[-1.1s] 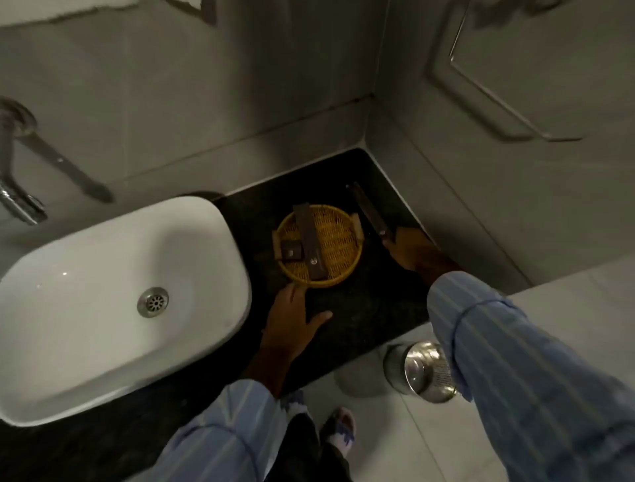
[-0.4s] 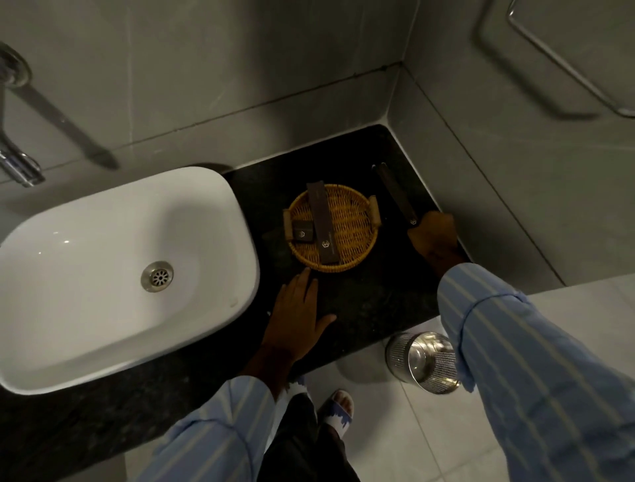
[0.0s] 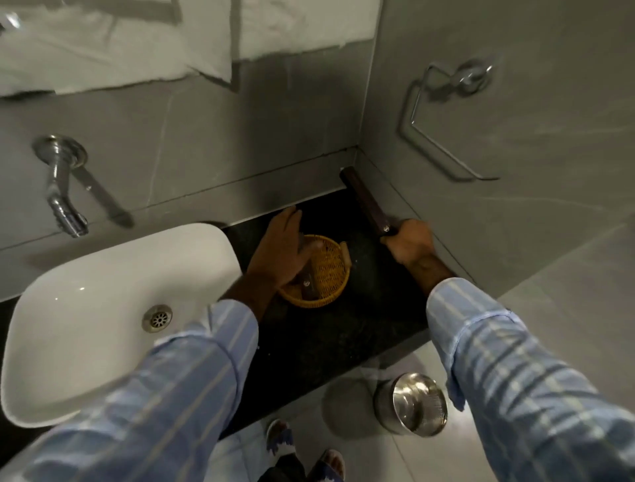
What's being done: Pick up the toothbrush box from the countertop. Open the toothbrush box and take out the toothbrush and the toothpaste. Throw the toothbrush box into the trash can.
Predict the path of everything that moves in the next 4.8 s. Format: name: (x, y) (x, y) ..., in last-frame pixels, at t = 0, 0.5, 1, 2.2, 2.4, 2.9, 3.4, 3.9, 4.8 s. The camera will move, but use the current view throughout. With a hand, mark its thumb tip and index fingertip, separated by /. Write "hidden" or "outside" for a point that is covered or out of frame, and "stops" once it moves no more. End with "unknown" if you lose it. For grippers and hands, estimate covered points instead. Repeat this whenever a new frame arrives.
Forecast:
long dark brown toothbrush box: (366, 202) (366, 122) (384, 84) (388, 93) (386, 89) (392, 18) (397, 28) outside (388, 236)
white toothbrush: hidden hidden hidden hidden hidden hidden hidden (323, 95) (363, 230)
small red and blue toothpaste tube: hidden hidden hidden hidden hidden (315, 111) (333, 95) (312, 112) (367, 245)
left hand: (321, 237)/(297, 207) (329, 59)/(328, 74) (347, 0)/(349, 9) (324, 64)/(319, 55) (320, 82)/(322, 81) (318, 90)/(326, 89) (345, 96)/(336, 99) (308, 124)/(303, 121) (363, 253)/(367, 255)
right hand: (386, 236)/(393, 235) (399, 175)/(401, 166) (424, 146)/(425, 134) (394, 77)/(374, 91) (393, 71)/(380, 82) (387, 8)/(392, 12) (396, 9)/(399, 17) outside (409, 247)/(404, 250)

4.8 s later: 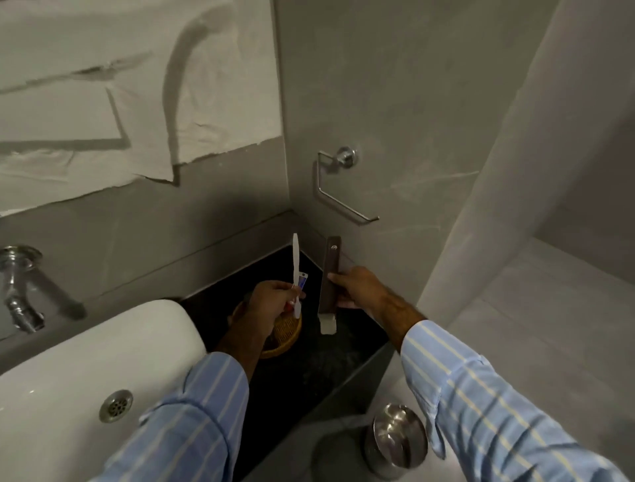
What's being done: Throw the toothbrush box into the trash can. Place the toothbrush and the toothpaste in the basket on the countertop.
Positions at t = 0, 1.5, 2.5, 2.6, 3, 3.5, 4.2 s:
long dark brown toothbrush box: (329, 277) (391, 441) (391, 441) (391, 441) (391, 441) hidden hidden
white toothbrush: (296, 273) (374, 394) (345, 300) (328, 290) (269, 269) (261, 281) (269, 297)
small red and blue toothpaste tube: (301, 284) (373, 402) (360, 309) (354, 305) (317, 287) (291, 277) (280, 287)
left hand: (299, 291)/(303, 293) (368, 410)/(368, 402) (335, 306)/(336, 297) (313, 297)/(315, 291) (263, 279)/(268, 273) (263, 273)/(262, 276) (269, 284)/(265, 276)
right hand: (331, 279)/(330, 282) (429, 419)/(427, 427) (368, 311)/(361, 306) (358, 305)/(354, 302) (316, 296)/(315, 275) (288, 278)/(288, 262) (278, 286)/(279, 282)

